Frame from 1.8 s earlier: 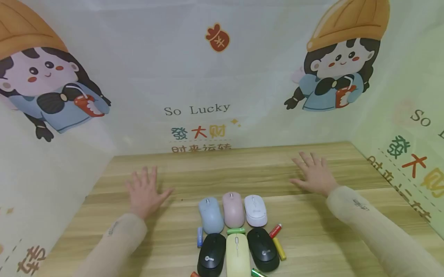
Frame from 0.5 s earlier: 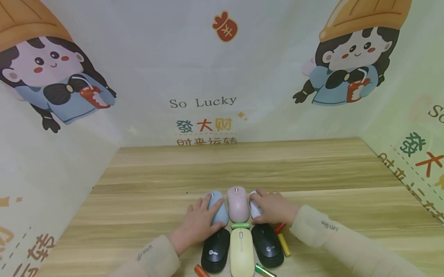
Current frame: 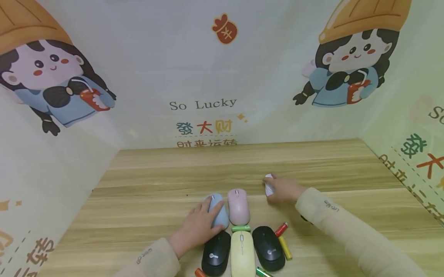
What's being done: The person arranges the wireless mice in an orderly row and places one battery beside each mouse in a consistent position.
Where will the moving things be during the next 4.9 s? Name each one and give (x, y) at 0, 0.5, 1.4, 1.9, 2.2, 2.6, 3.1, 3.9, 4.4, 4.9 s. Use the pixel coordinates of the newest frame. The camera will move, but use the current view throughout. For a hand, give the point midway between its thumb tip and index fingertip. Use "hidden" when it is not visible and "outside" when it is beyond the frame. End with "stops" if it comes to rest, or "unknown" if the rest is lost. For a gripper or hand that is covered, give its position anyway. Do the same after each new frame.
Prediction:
white wireless mouse: (273, 187) (296, 177) (300, 177) stops
pink wireless mouse: (239, 206) (239, 206) (239, 206) (239, 206) (239, 206) (236, 208) (242, 199) (250, 180) stops
right hand: (258, 186) (277, 176) (282, 176) (274, 165) (236, 187) (223, 204) (230, 196) (238, 177) (239, 177) (244, 219)

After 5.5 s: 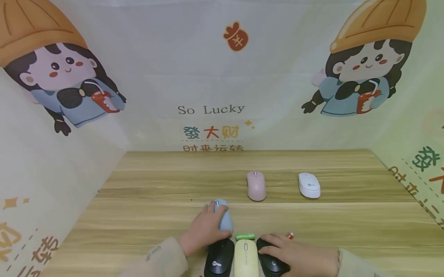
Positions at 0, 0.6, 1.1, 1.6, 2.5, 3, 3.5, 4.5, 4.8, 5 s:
light blue wireless mouse: (222, 216) (204, 192) (197, 186) stops
black wireless mouse: (273, 258) (273, 258) (273, 258) (273, 258) (272, 257) (276, 249) (322, 223) stops
left hand: (224, 212) (207, 189) (200, 183) (199, 183) (223, 253) (228, 258) (227, 258) (228, 259) (225, 257) (225, 257)
right hand: (257, 259) (258, 257) (258, 258) (259, 258) (252, 246) (255, 236) (297, 210) stops

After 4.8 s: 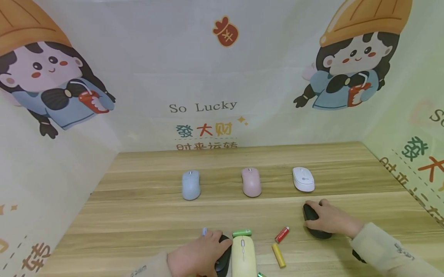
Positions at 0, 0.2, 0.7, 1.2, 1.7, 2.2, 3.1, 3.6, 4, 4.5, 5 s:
pale yellow wireless mouse: (243, 259) (243, 259) (243, 259) (241, 262) (241, 261) (244, 264) (260, 224) stops
left hand: (222, 255) (222, 255) (219, 253) (220, 252) (219, 252) (219, 252) (220, 251) (219, 251) (220, 251) (220, 251) (223, 242)
right hand: (294, 208) (294, 207) (288, 208) (228, 259) (221, 254) (224, 244) (240, 208) (242, 207) (242, 207) (242, 207) (276, 189)

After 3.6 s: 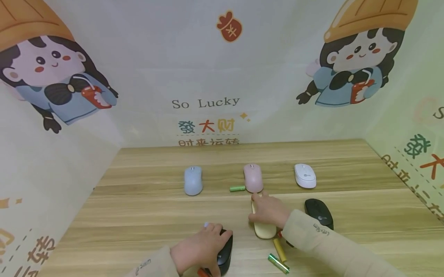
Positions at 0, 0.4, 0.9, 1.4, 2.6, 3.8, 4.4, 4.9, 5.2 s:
black wireless mouse: (222, 252) (222, 252) (222, 252) (220, 254) (200, 220) (191, 218) stops
red battery: (280, 234) (280, 234) (280, 234) (280, 234) (280, 234) (280, 234) (283, 232) (285, 232) (294, 201)
left hand: (222, 246) (223, 246) (222, 246) (225, 237) (202, 207) (194, 204) (193, 208) stops
right hand: (244, 203) (244, 203) (244, 203) (278, 186) (300, 196) (289, 202) (274, 224) (278, 223) (287, 199)

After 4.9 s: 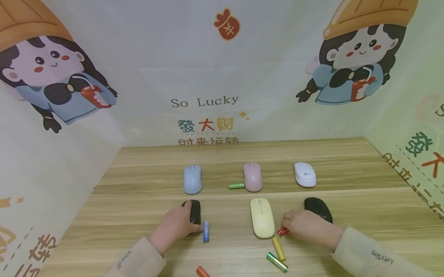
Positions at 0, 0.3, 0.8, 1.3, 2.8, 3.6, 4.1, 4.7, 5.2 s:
red battery: (284, 231) (293, 200) (308, 189) (307, 193) stops
dark green and gold battery: (277, 262) (277, 262) (277, 262) (277, 262) hidden (274, 260) (317, 239) (322, 244) (321, 244)
right hand: (277, 222) (286, 198) (298, 190) (297, 193) (263, 256) (264, 254) (303, 234) (309, 237) (308, 238)

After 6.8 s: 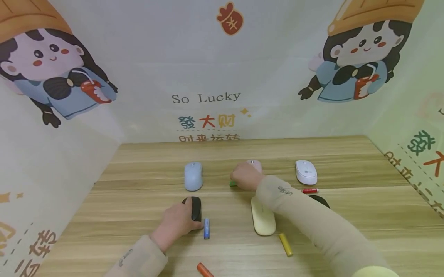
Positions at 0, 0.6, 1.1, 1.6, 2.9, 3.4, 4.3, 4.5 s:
light green battery: (234, 183) (234, 185) (249, 187) (255, 193) stops
yellow battery: (286, 245) (286, 245) (286, 245) (286, 245) (286, 245) (279, 247) (268, 251) (263, 251)
right hand: (231, 179) (232, 180) (242, 186) (249, 189) (270, 218) (271, 233) (261, 242) (256, 241)

